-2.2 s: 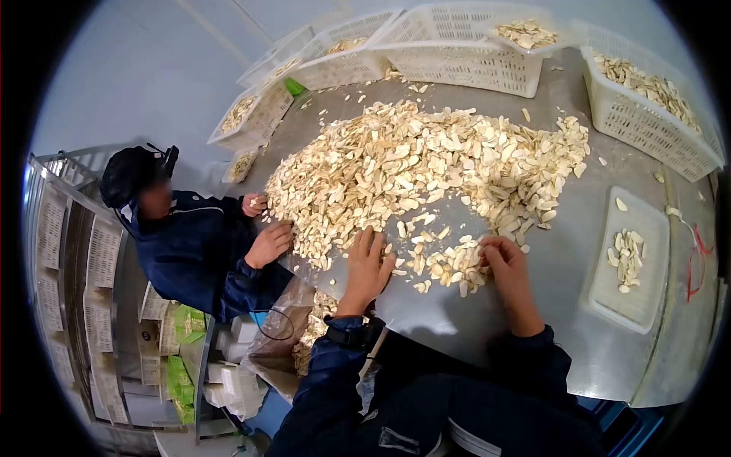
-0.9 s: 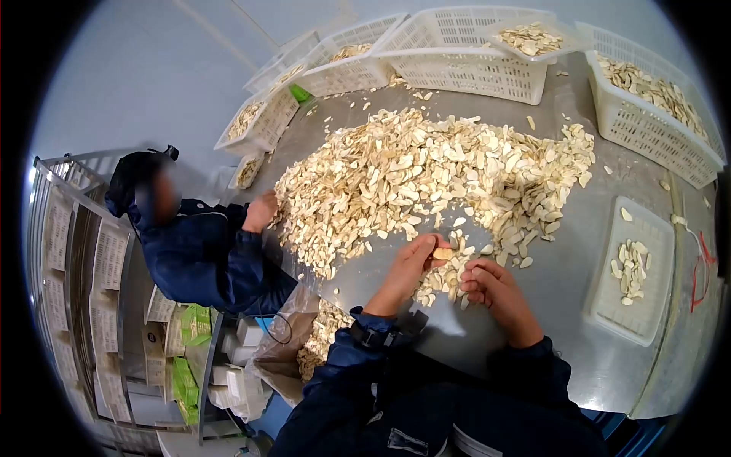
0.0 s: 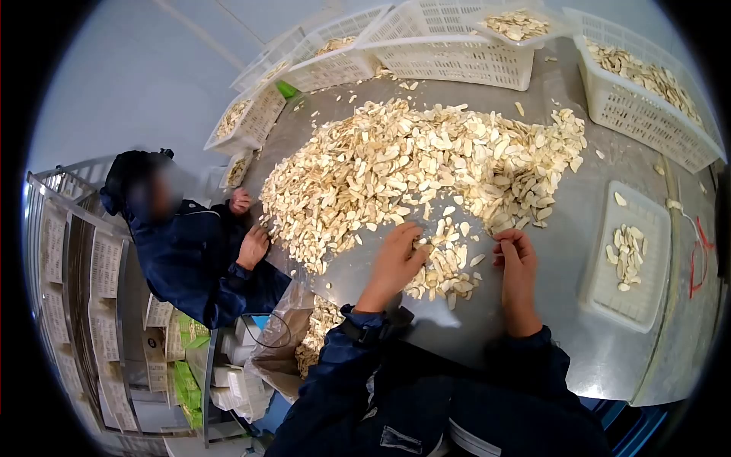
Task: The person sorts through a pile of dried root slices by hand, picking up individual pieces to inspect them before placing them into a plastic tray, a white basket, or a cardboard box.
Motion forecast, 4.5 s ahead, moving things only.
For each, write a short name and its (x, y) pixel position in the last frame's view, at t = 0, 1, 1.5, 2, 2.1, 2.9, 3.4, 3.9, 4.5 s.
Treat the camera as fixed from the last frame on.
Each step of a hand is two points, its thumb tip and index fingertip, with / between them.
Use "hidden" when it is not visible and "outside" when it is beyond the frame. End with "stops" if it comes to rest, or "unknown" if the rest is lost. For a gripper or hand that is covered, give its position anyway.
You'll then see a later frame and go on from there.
small heap of dried root slices: (443, 268) (354, 281) (362, 277) stops
left hand: (424, 249)/(418, 231) (428, 285)/(424, 267) (411, 253)/(410, 241) (459, 256)/(462, 240) (458, 254)/(459, 238) (460, 252)/(463, 237) (459, 253)/(465, 240) (466, 258)/(467, 248) (466, 258)/(463, 244)
right hand: (503, 239)/(499, 235) (509, 239)/(505, 228) (503, 241)/(499, 234) (499, 244)/(494, 239) (492, 248)/(487, 244) (486, 249)/(491, 236) (499, 243)/(493, 240) (480, 255)/(481, 250) (486, 250)/(483, 244)

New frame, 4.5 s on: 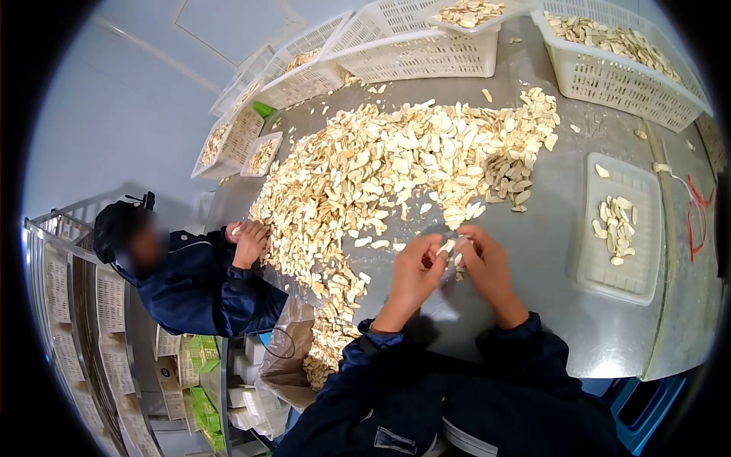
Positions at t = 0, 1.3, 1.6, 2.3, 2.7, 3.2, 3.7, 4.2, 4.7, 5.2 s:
pale dried root slice: hidden hidden hidden hidden hidden (449, 229) (448, 248) (452, 248) hidden hidden
left hand: (443, 253)/(439, 240) (461, 229)/(458, 219) (461, 226)/(454, 214) (464, 224)/(455, 212) (447, 242)/(442, 230) (451, 232)/(449, 226) (443, 253)/(445, 239) (433, 248)/(439, 245) (423, 247)/(428, 241) (441, 256)/(442, 250)
right hand: (461, 242)/(459, 237) (484, 229)/(477, 226) (485, 228)/(480, 225) (486, 228)/(479, 226) (483, 229)/(477, 227) (484, 229)/(478, 226) (460, 244)/(460, 236) (463, 240)/(460, 242) (468, 236)/(470, 236) (508, 219)/(491, 223)

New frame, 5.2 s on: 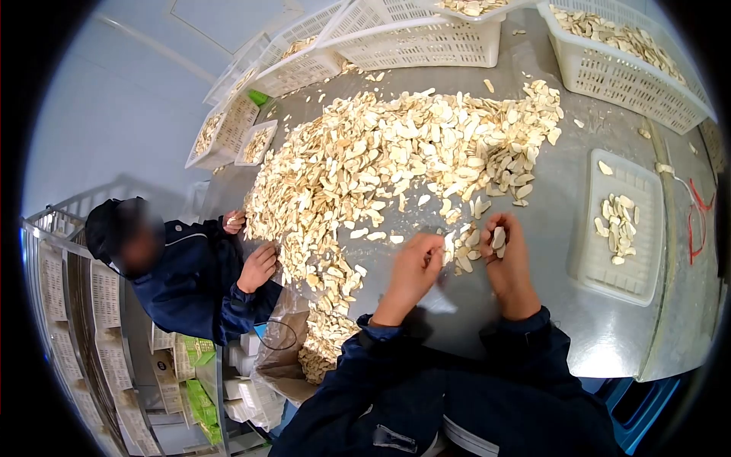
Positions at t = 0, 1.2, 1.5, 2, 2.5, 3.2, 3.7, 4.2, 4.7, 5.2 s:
handful of dried root slices: (498, 240) hidden hidden (465, 252) (463, 255) (463, 253) (463, 253) (504, 230) (513, 238) (509, 239)
long pale dried root slice: (448, 246) (448, 251) (452, 257) (441, 255) (437, 258) (436, 260) (435, 259) (435, 255) hidden hidden
left hand: (440, 251)/(441, 244) (436, 247)/(444, 242) (440, 250)/(446, 243) (432, 247)/(435, 240) (428, 251)/(433, 246) (429, 252)/(432, 246) (427, 251)/(433, 244) (427, 250)/(429, 243) (488, 259)/(486, 228) (402, 231)/(400, 225)
right hand: (510, 214)/(493, 218) (462, 238)/(453, 241) (459, 240)/(452, 243) (448, 255)/(447, 243) (442, 260)/(447, 254) (443, 260)/(448, 255) (443, 261)/(448, 258) (507, 211)/(500, 216) (518, 208)/(509, 211) (511, 210)/(504, 213)

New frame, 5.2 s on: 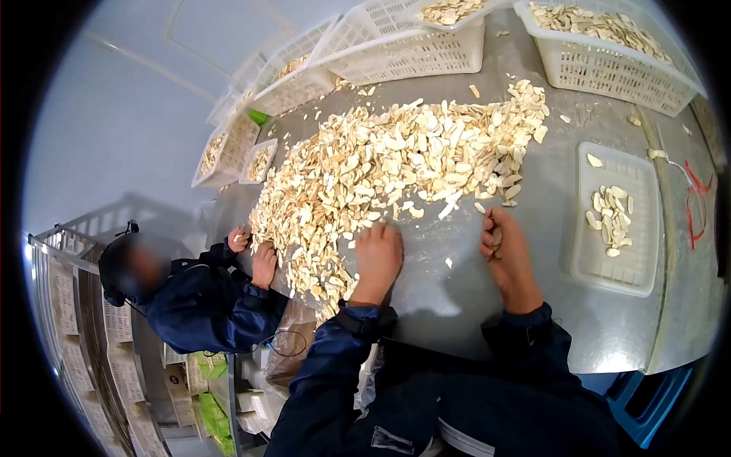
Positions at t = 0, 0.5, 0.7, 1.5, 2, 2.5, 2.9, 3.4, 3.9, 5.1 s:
handful of dried root slices: (496, 239) (491, 242) (489, 243) (470, 244) (471, 243) (472, 242) (475, 237) (493, 236) (493, 240) hidden
small heap of dried root slices: hidden (446, 179) (455, 209) (438, 256) (449, 255) stops
oval dried root slice: hidden hidden hidden hidden hidden hidden hidden (442, 244) (456, 251) (425, 257)
left hand: (395, 239)/(393, 233) (455, 191)/(448, 171) (452, 223)/(450, 204) (416, 241)/(418, 233) (434, 257)/(430, 245) (441, 259)/(438, 244) (446, 251)/(443, 235) (452, 248)/(452, 240) (461, 254)/(458, 244) (427, 248)/(429, 237)
right hand: (495, 211)/(489, 215) (489, 213)/(482, 216) (486, 215)/(480, 218) (455, 244)/(454, 238) (452, 257)/(456, 246) (451, 244)/(454, 243) (478, 220)/(467, 227) (494, 210)/(483, 212) (490, 212)/(482, 213) (465, 231)/(461, 231)

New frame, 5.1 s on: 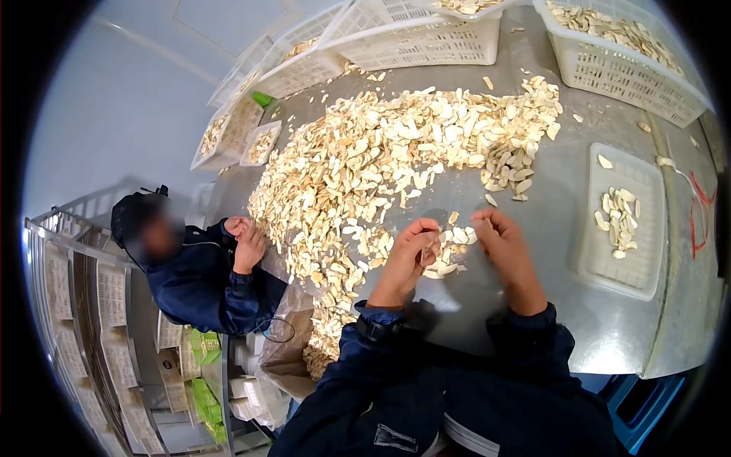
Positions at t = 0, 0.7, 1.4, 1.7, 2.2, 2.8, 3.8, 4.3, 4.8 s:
handful of dried root slices: hidden (470, 240) (483, 232) (487, 226) (488, 241) (465, 254) (461, 253) (468, 249) (468, 248)
oval dried root slice: (435, 247) (449, 219) (390, 258) (419, 263) (427, 261) (414, 262) hidden hidden hidden
left hand: (438, 237)/(440, 226) (456, 244)/(451, 237) (394, 240)/(396, 235) (431, 265)/(432, 261) (434, 262)/(436, 253) (410, 239)/(423, 235) (410, 258)/(399, 242) (383, 250)/(381, 243) (402, 260)/(393, 246)
right hand: (478, 222)/(474, 222) (473, 245)/(470, 234) (466, 232)/(470, 237) (473, 228)/(470, 227) (482, 217)/(473, 216) (462, 224)/(452, 232) (461, 225)/(449, 234) (466, 223)/(455, 230) (466, 223)/(455, 230)

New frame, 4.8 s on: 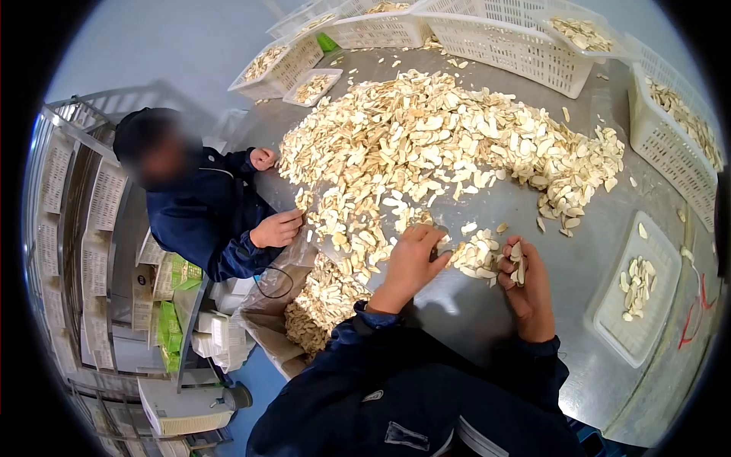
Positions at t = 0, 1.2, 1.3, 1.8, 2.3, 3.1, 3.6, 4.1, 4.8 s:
handful of dried root slices: (517, 264) (488, 273) (491, 278) (500, 267) (516, 264) (517, 263) (516, 264) (516, 262) (576, 257)
left hand: (446, 252)/(442, 236) (476, 248)/(477, 229) (480, 250)/(481, 230) (464, 240)/(467, 230) (466, 261)/(464, 242) (465, 251)/(463, 240) (433, 235)/(433, 228) (456, 252)/(452, 237) (450, 256)/(458, 240)
right hand: (524, 240)/(511, 242) (492, 249)/(482, 253) (491, 251)/(483, 253) (509, 246)/(502, 247) (522, 239)/(516, 241) (522, 241)/(515, 241) (520, 240)/(513, 242) (530, 237)/(513, 238) (598, 250)/(583, 235)

